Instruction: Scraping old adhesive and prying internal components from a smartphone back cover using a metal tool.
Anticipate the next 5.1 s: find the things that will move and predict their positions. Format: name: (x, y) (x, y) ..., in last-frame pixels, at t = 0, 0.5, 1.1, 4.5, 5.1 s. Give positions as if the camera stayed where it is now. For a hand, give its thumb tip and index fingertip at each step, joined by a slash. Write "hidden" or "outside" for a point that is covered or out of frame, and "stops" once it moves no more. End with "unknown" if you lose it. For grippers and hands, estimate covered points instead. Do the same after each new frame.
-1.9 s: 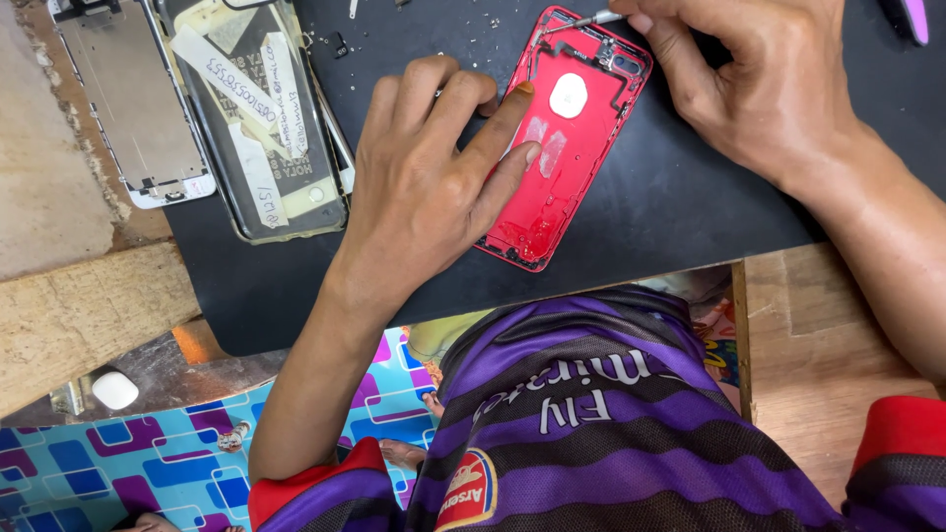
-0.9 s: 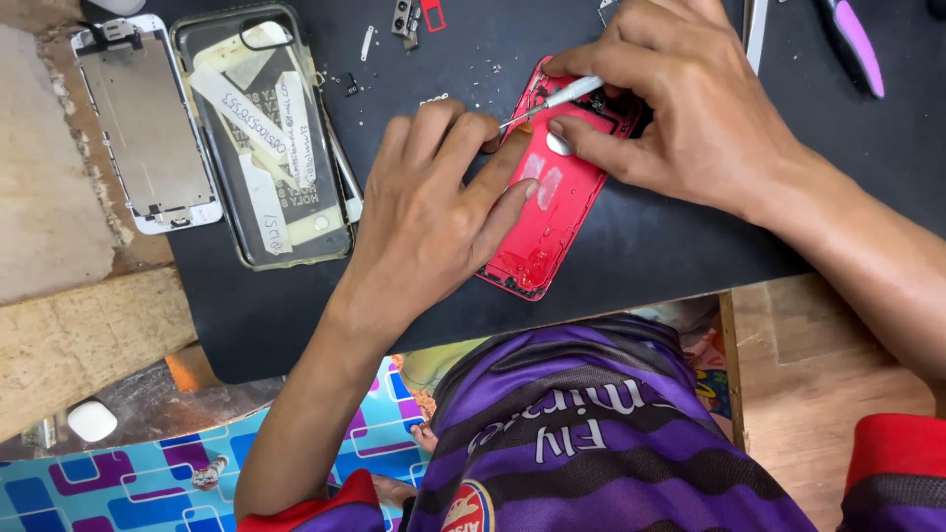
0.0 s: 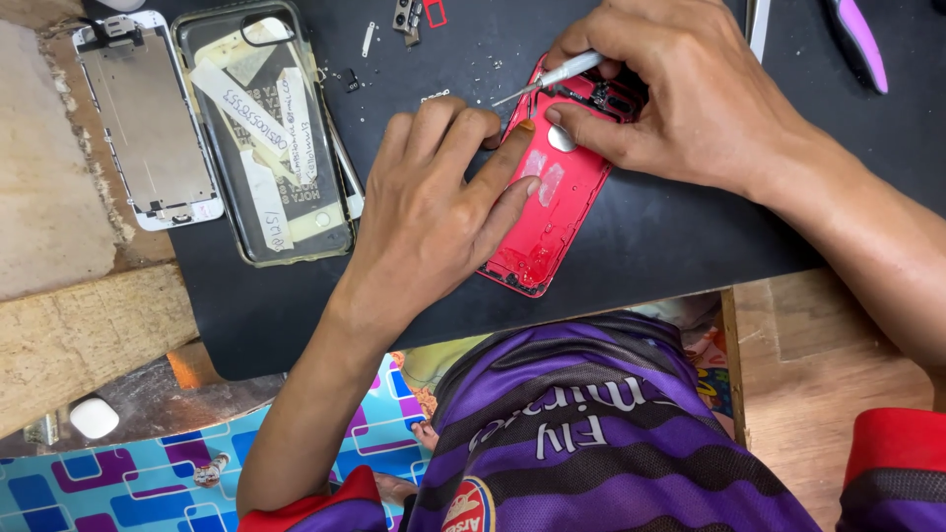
silver precision screwdriver with red cap: (582, 64) (580, 65) (577, 64) hidden (661, 151)
left hand: (531, 173)/(525, 133) (529, 177)/(523, 133) (527, 177)/(526, 135) (526, 181)/(522, 133) (494, 178)/(511, 117)

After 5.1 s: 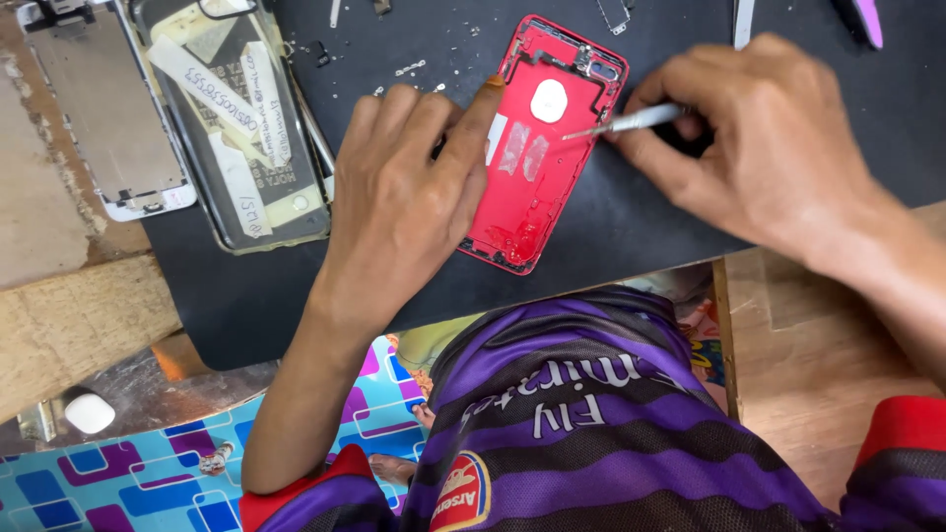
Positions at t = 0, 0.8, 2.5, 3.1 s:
red phone back cover: (538, 145) (552, 161) (561, 177) (559, 179)
silver precision screwdriver with red cap: (658, 114) (641, 111) (606, 37) (591, 41)
left hand: (483, 145)/(499, 77) (504, 201)/(508, 154) (561, 298)/(545, 258) (564, 298)/(543, 260)
right hand: (640, 131)/(650, 116) (620, 130)/(630, 115) (614, 14)/outside (593, 27)/outside

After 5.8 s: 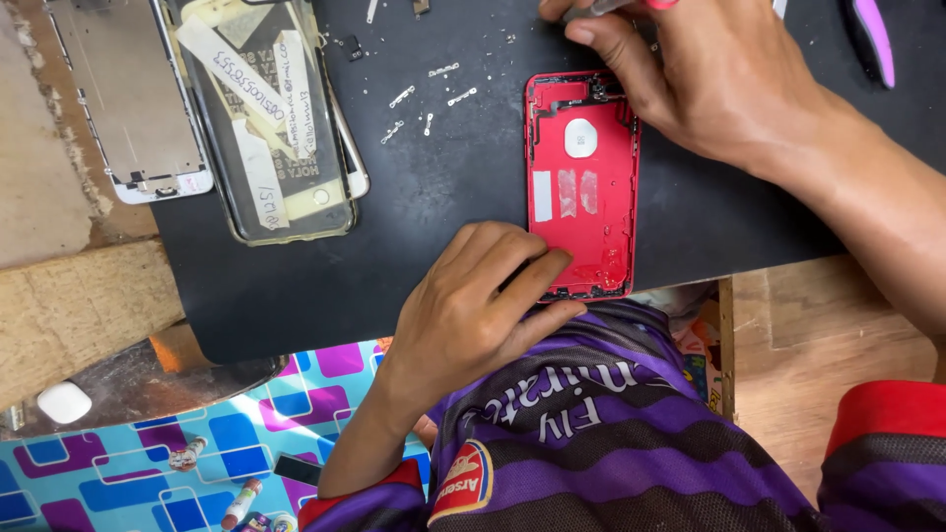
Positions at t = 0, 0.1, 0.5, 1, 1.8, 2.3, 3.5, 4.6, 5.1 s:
red phone back cover: (581, 186) (581, 187) (583, 189) (587, 185) (585, 185) (585, 187) (587, 183) (541, 211) (545, 210)
silver precision screwdriver with red cap: (609, 6) (613, 11) (606, 3) (646, 16) (670, 97) (664, 114) (773, 48) (544, 188) (543, 188)
left hand: (580, 299)/(565, 262) (579, 300)/(565, 260) (581, 302)/(566, 263) (585, 300)/(571, 257) (583, 299)/(570, 258) (584, 300)/(571, 259) (589, 296)/(575, 268) (484, 244)/(445, 214) (488, 245)/(450, 216)
right hand: (577, 25)/(578, 6) (585, 25)/(574, 17) (616, 2)/(600, 11) (668, 22)/(653, 11) (621, 95)/(626, 80) (615, 98)/(625, 98) (802, 41)/(784, 8) (566, 194)/(549, 184) (562, 199)/(549, 186)

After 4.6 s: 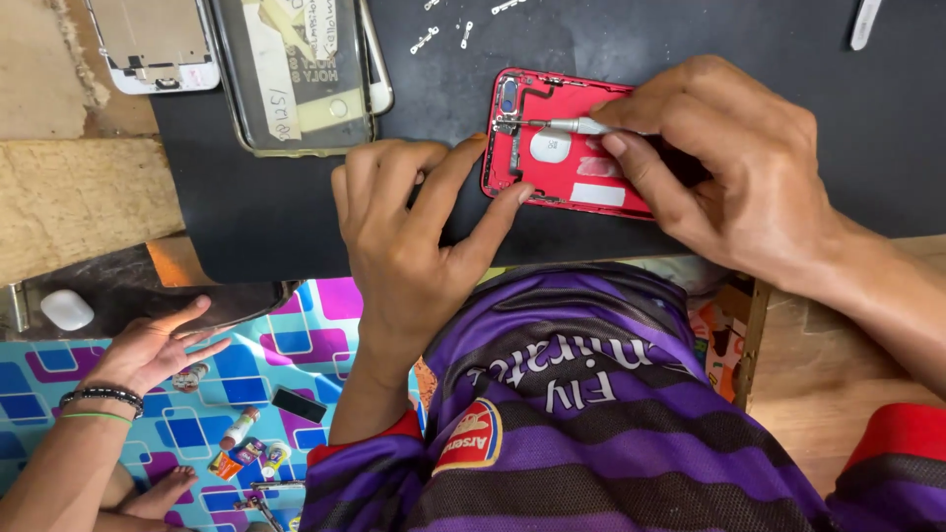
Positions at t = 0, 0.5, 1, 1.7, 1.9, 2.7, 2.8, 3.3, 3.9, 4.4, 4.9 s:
silver precision screwdriver with red cap: (597, 126) (595, 126) (591, 128) (584, 125) (590, 126) (598, 119) (604, 119) (607, 115) (612, 115) (680, 24) outside
right hand: (620, 135)/(605, 120) (614, 141)/(603, 123) (617, 148)/(604, 138) (589, 138)/(595, 119) (588, 138)/(588, 112) (594, 127)/(601, 111) (584, 144)/(589, 80) (594, 135)/(598, 88) (605, 133)/(607, 103) (693, 39)/(693, 11) outside

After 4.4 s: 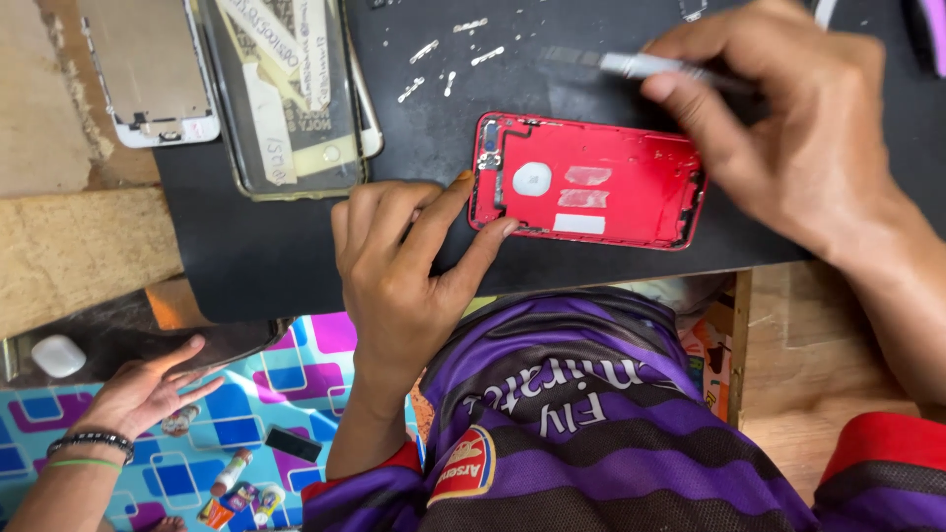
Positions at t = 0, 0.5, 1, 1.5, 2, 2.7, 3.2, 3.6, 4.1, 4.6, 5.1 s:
silver precision screwdriver with red cap: (650, 68) outside (634, 42) (593, 90) (553, 136) (559, 113) (550, 137) (607, 76) (647, 96) (684, 114) (718, 131)
left hand: (510, 220)/(474, 180) (511, 220)/(475, 182) (512, 219)/(477, 180) (512, 219)/(472, 182) (506, 217)/(476, 179) (510, 217)/(476, 179) (511, 216)/(478, 178) (509, 221)/(477, 184) (510, 220)/(475, 183) (518, 221)/(479, 180) (523, 234)/(472, 182)
right hand: (663, 81)/(662, 57) (714, 11)/outside (715, 27)/outside (719, 31)/outside (534, 168)/(530, 141) (532, 154)/(521, 137) (539, 166)/(517, 136) (566, 108)/(551, 102) unknown

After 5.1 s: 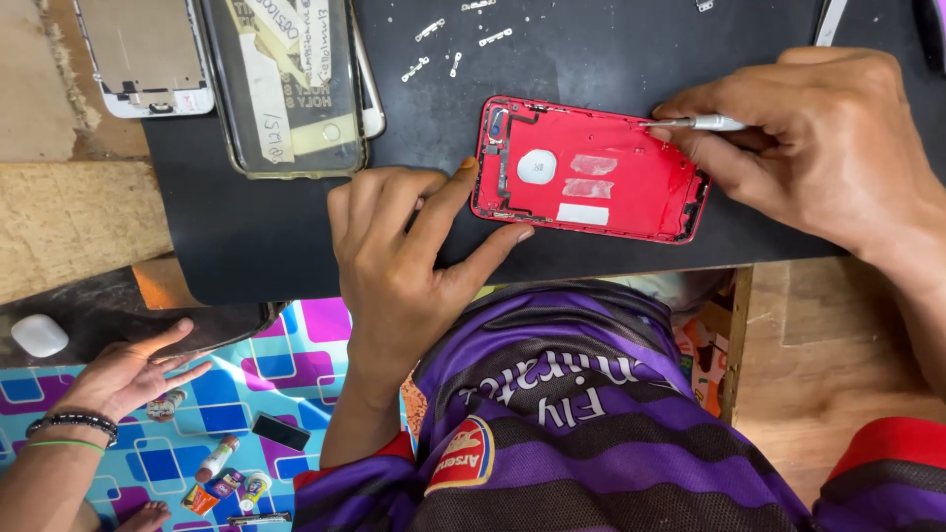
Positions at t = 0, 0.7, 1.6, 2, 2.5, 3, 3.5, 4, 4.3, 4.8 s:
silver precision screwdriver with red cap: (724, 123) (563, 162) (591, 138) (560, 145) (543, 139) (523, 140) (565, 136) (567, 135) (553, 141) (541, 148)
right hand: (685, 136)/(677, 113) (556, 174)/(522, 128) (594, 139)/(551, 113) (570, 148)/(522, 123) (573, 139)/(522, 121) (583, 134)/(527, 126) (584, 141)/(537, 111) (581, 141)/(539, 118) (570, 143)/(539, 122) (580, 128)/(534, 120)

